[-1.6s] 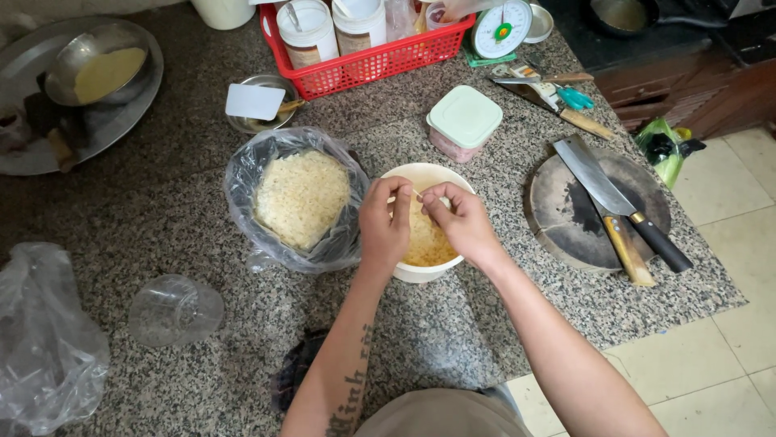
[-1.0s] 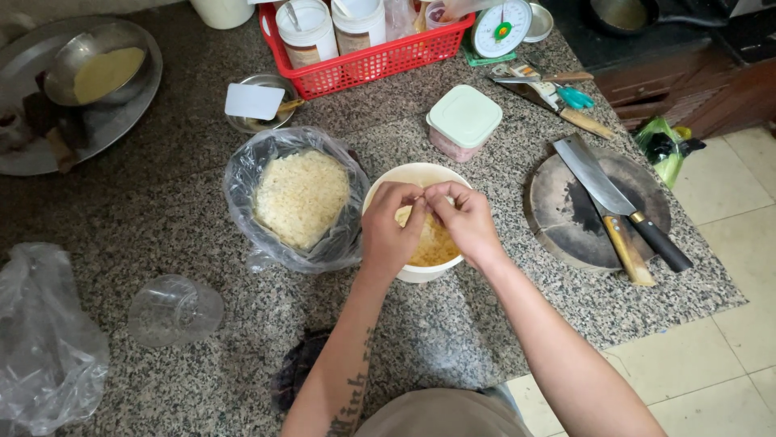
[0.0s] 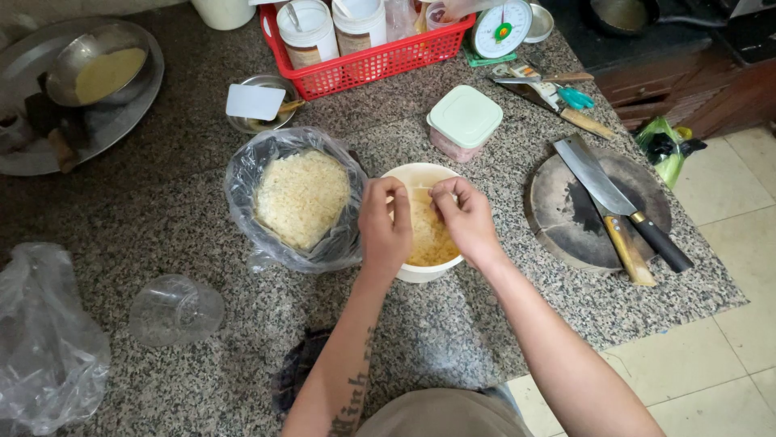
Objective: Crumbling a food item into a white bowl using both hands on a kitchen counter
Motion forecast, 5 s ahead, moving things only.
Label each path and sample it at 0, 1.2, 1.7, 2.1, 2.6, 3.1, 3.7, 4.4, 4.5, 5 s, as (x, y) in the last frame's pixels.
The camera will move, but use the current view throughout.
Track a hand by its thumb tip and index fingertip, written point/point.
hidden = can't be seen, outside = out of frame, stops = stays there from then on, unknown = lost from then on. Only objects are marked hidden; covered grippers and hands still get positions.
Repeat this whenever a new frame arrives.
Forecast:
left hand: (397, 189)/(401, 190) (416, 193)/(417, 190) (417, 194)/(418, 192) (403, 187)/(407, 191) (405, 193)/(405, 194) (403, 189)/(402, 189) (410, 189)/(410, 193) (413, 192)/(415, 190) (414, 194)/(416, 190) (417, 198)/(416, 197)
right hand: (438, 187)/(431, 191) (427, 194)/(422, 193) (430, 192)/(423, 189) (433, 188)/(427, 189) (431, 189)/(425, 191) (431, 191)/(425, 192) (437, 190)/(424, 188) (423, 195)/(418, 191) stops

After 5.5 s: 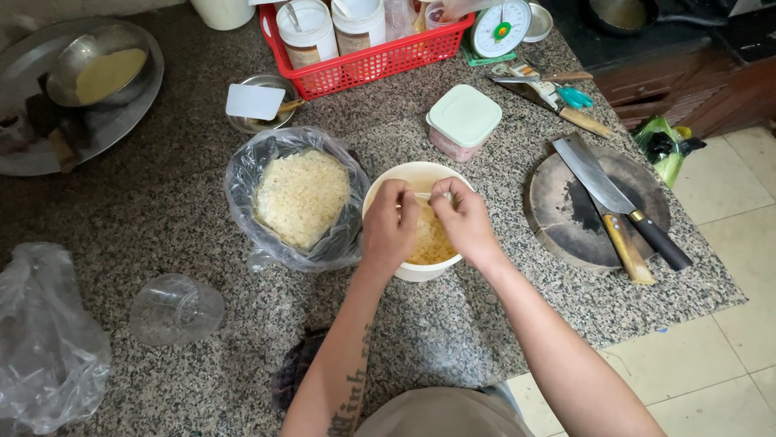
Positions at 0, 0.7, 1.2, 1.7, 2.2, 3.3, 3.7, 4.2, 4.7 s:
left hand: (410, 193)/(409, 191) (411, 194)/(410, 191) (422, 198)/(421, 197) (421, 197)/(418, 197) (415, 199)/(414, 198) (427, 205)/(428, 185) (422, 195)/(419, 191) (405, 186)/(408, 185) (423, 196)/(415, 183)
right hand: (433, 197)/(427, 197) (433, 194)/(428, 194) (430, 188)/(425, 193) (431, 187)/(426, 191) (433, 186)/(427, 190) (440, 199)/(434, 170) (436, 196)/(424, 175) (433, 190)/(425, 190) (442, 190)/(423, 178)

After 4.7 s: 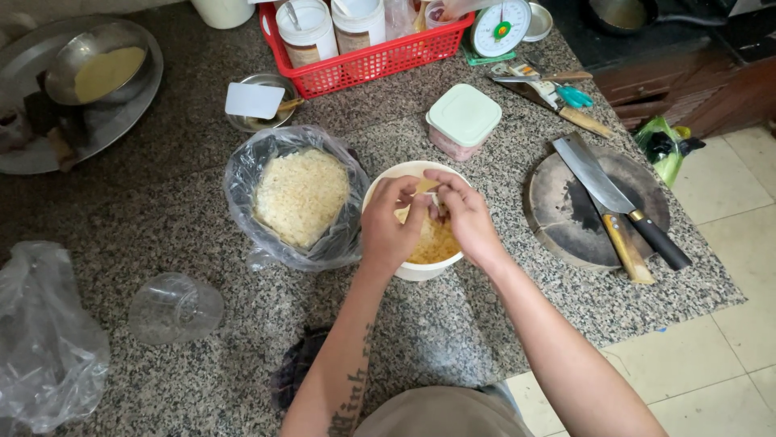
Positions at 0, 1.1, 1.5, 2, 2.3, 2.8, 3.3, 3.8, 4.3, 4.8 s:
left hand: (424, 195)/(416, 182) (407, 189)/(410, 188) (413, 190)/(417, 190) (414, 192)/(413, 192) (416, 193)/(417, 194) (417, 193)/(417, 193) (415, 193)/(416, 195) (418, 194)/(416, 195) (398, 186)/(402, 189) (407, 188)/(411, 191)
right hand: (442, 189)/(423, 177) (444, 190)/(431, 173) (426, 193)/(420, 193) (425, 196)/(421, 195) (425, 195)/(424, 193) (432, 193)/(428, 197) (431, 193)/(425, 198) (428, 194)/(423, 197) (452, 179)/(441, 193) (422, 196)/(423, 186)

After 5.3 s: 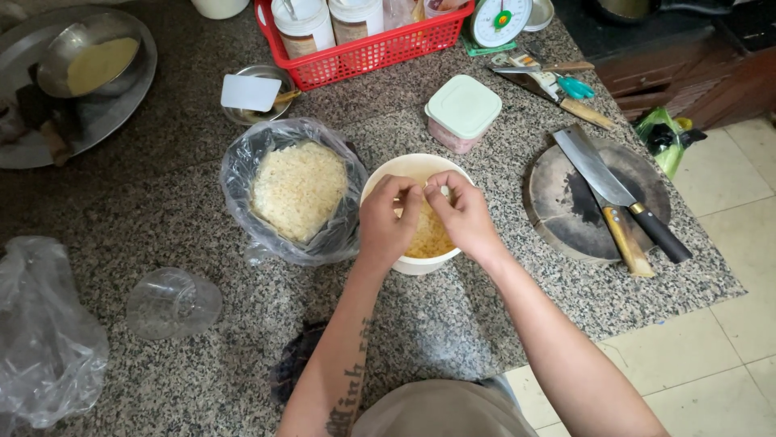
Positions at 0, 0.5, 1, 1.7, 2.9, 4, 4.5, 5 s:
left hand: (417, 188)/(416, 190) (418, 192)/(416, 192) (405, 184)/(405, 191) (411, 184)/(415, 182) (420, 189)/(418, 186) (416, 187)/(417, 188) (394, 181)/(402, 186) (382, 180)/(390, 184)
right hand: (427, 187)/(423, 189) (427, 193)/(426, 194) (422, 193)/(424, 189) (442, 189)/(427, 172) (426, 182)/(423, 183) (421, 187)/(420, 184) (443, 173)/(437, 175) (446, 173)/(439, 177)

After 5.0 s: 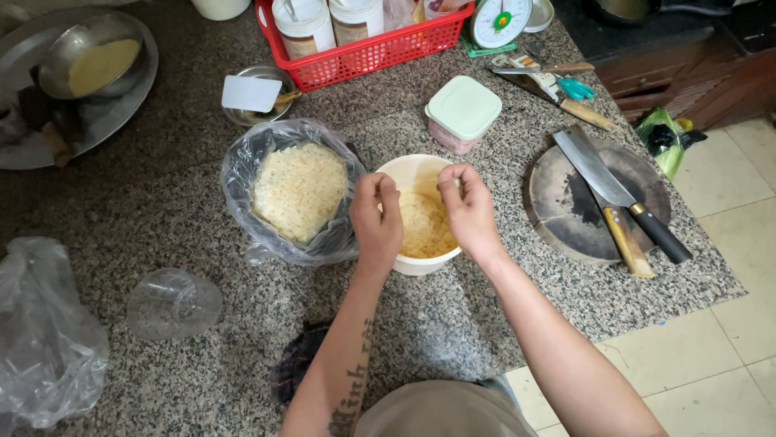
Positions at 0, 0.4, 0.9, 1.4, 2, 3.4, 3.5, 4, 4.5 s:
left hand: (382, 181)/(390, 184) (411, 188)/(412, 182) (415, 191)/(421, 187) (392, 180)/(400, 178) (415, 187)/(415, 185) (416, 191)/(415, 188) (415, 191)/(414, 190) (411, 193)/(408, 191) (415, 192)/(415, 190)
right hand: (445, 174)/(438, 177) (438, 197)/(435, 164) (437, 191)/(430, 163) (438, 182)/(426, 182) (427, 185)/(422, 184) (424, 185)/(424, 187) (421, 191)/(421, 190) (432, 184)/(425, 189) (423, 184)/(419, 185)

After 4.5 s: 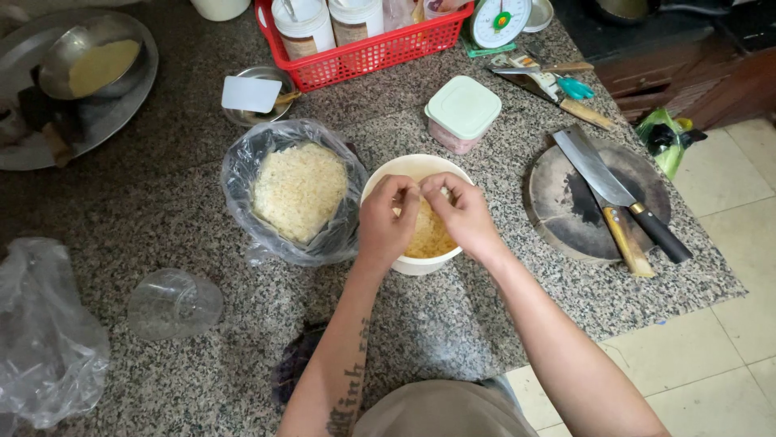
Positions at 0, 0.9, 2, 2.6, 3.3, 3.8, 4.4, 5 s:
left hand: (414, 191)/(414, 190) (393, 180)/(401, 192) (410, 185)/(409, 183) (402, 184)/(403, 183) (410, 188)/(407, 177) (406, 183)/(408, 182) (395, 181)/(398, 184) (419, 193)/(417, 181)
right hand: (422, 183)/(419, 185) (422, 184)/(423, 186) (435, 187)/(425, 169) (439, 185)/(431, 166) (433, 177)/(428, 183) (438, 178)/(431, 184) (444, 176)/(436, 183) (442, 194)/(435, 157)

